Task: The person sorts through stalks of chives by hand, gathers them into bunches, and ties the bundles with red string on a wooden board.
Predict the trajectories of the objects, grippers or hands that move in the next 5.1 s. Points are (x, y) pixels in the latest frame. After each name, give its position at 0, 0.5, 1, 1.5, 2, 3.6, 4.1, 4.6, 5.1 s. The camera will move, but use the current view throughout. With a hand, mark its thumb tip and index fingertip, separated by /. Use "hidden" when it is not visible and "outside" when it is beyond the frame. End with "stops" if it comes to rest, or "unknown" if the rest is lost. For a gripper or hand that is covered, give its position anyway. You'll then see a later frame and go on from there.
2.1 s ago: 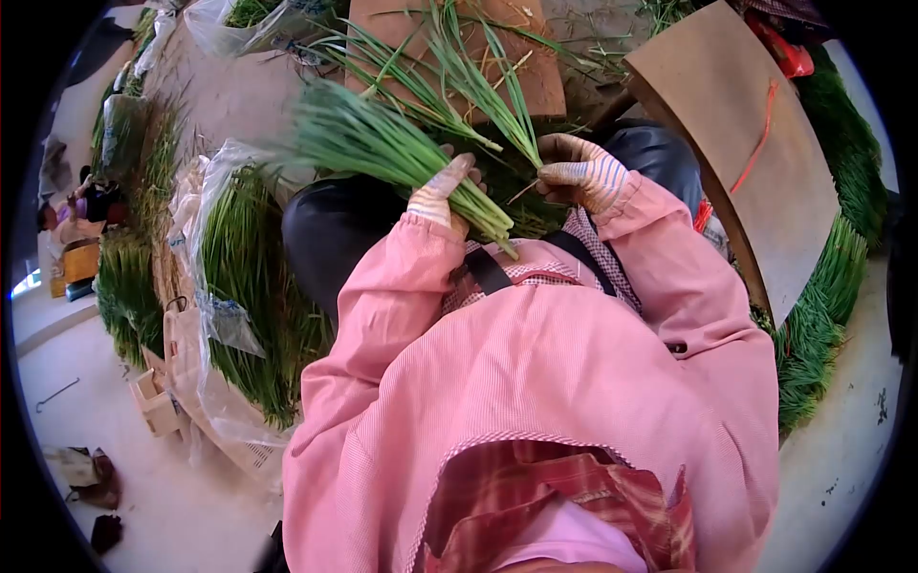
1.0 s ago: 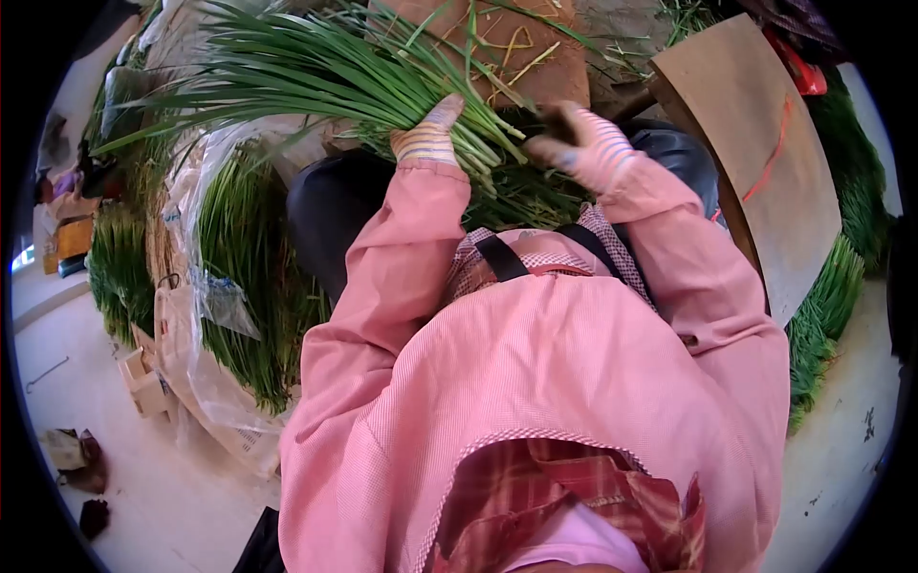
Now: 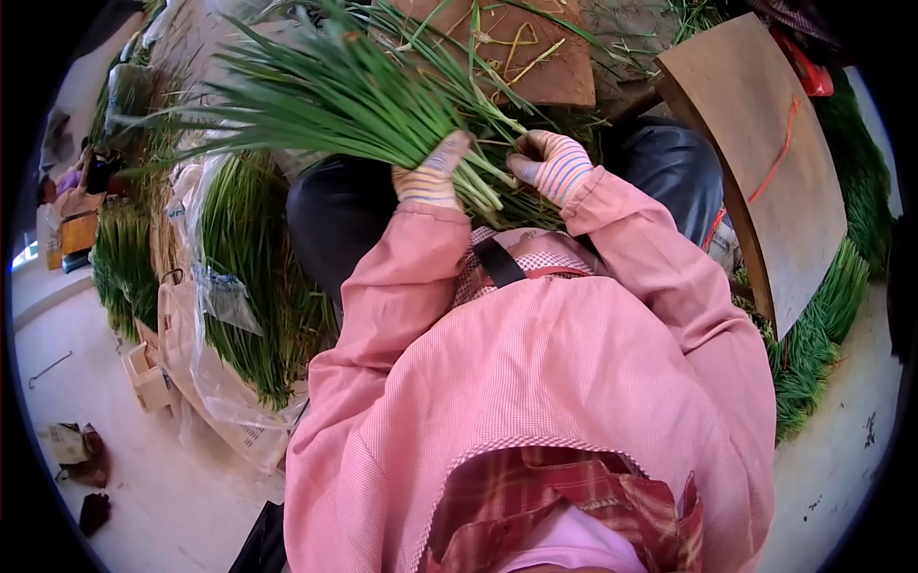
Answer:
bunch of cleaned green chives: (359, 112) (241, 149) (320, 137) (279, 144) (361, 107) (317, 28) hidden outside outside
thin sprig of chive stalks: (466, 83) (454, 76) (503, 8) outside hidden hidden hidden hidden hidden
left hand: (438, 129)/(439, 115) (325, 118)/(319, 116) (380, 145)/(401, 115) (346, 171)/(344, 117) (398, 112)/(405, 97) (424, 146)/(432, 121) (789, 113)/(785, 64) (763, 41)/(755, 15) (522, 2)/outside
right hand: (507, 161)/(507, 155) (520, 145)/(527, 127) (586, 2)/(594, 26) outside (526, 193)/(527, 185) (402, 199)/(400, 103) unknown

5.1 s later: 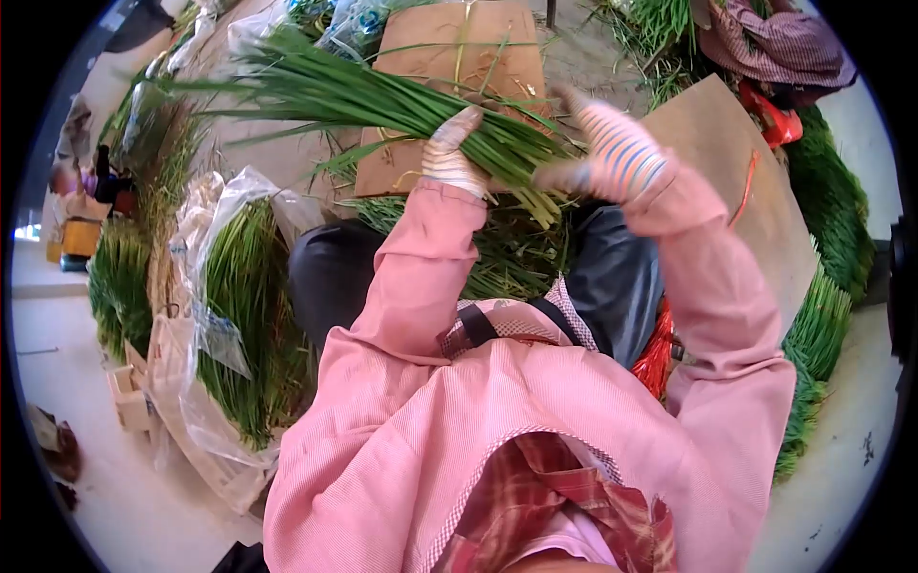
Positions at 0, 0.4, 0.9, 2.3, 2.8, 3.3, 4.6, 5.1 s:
bunch of cleaned green chives: (394, 107) (402, 113) (577, 189) (724, 271) (797, 45) (707, 165) (731, 177) (731, 177)
loose green and yellow chive scraps: (462, 60) (462, 60) (462, 60) (462, 60) (462, 60) (462, 60) (462, 60) (445, 85)
left hand: (476, 112)/(474, 98) (418, 132)/(449, 109) (319, 128)/(333, 120) (455, 237)/(459, 228) (466, 260)/(466, 247) (464, 279)/(464, 266) (409, 135)/(403, 108) (440, 59)/(425, 42)
right hand: (550, 165)/(554, 91) (541, 202)/(531, 138) (729, 269)/(726, 230) (837, 358)/(847, 328) unknown

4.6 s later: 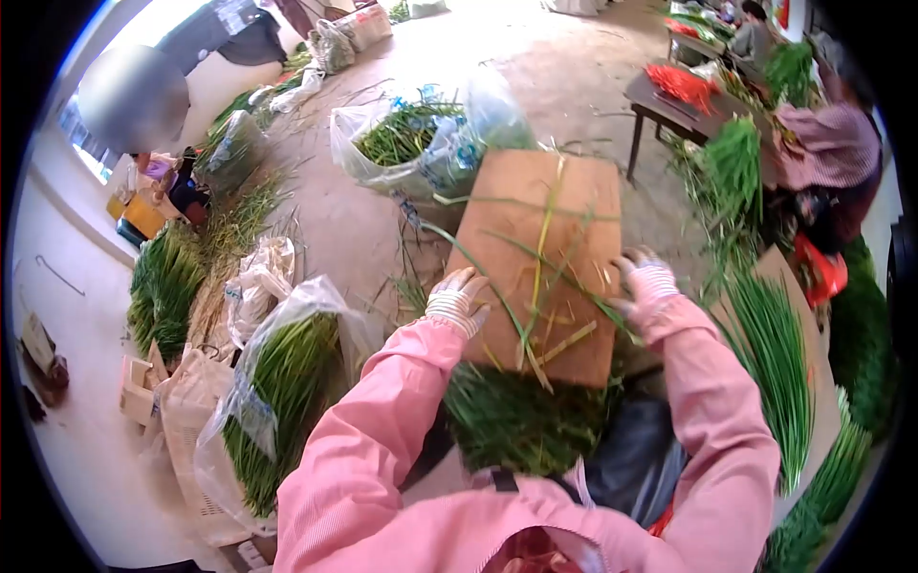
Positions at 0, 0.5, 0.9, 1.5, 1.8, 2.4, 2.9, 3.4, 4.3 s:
loose green and yellow chive scraps: (542, 286) (533, 299) (530, 357) hidden hidden hidden hidden hidden hidden
clear plastic bag of chives: (275, 401) (275, 401) (275, 401) (275, 401) (264, 411) (327, 371) (286, 404) stops
thick bundle of untrimmed chives: hidden hidden hidden hidden hidden hidden (309, 361) (308, 392) (296, 375)
left hand: (487, 306)/(486, 279) (527, 220)/(516, 196) (525, 373)/(518, 353) (413, 463)/(413, 441) (317, 367)/(316, 358) (276, 296)/(272, 289) (300, 331)/(284, 319) (340, 389)/(318, 365) (286, 371)/(303, 348)
right hand: (616, 303)/(619, 258) (539, 210)/(543, 191) (539, 364)/(544, 343) (505, 435)/(509, 414) (342, 369)/(339, 370) (356, 313)/(354, 303) (328, 305)/(327, 310) (368, 330)/(354, 335) (287, 383)/(296, 331)

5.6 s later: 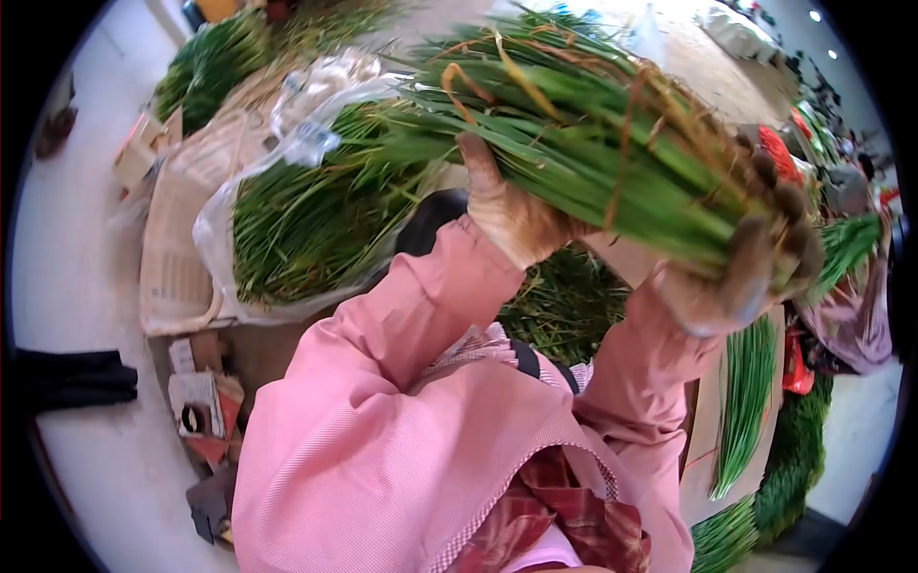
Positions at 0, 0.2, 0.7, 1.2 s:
thick bundle of untrimmed chives: (602, 150) (635, 182) (620, 166) (735, 115)
left hand: (458, 142)/(572, 112) (544, 127)/(615, 106) (598, 135)/(630, 138) (711, 152)/(727, 122)
right hand: (720, 209)/(754, 198) (648, 315)/(685, 317) (703, 193)/(717, 168) (754, 80)/(772, 58)

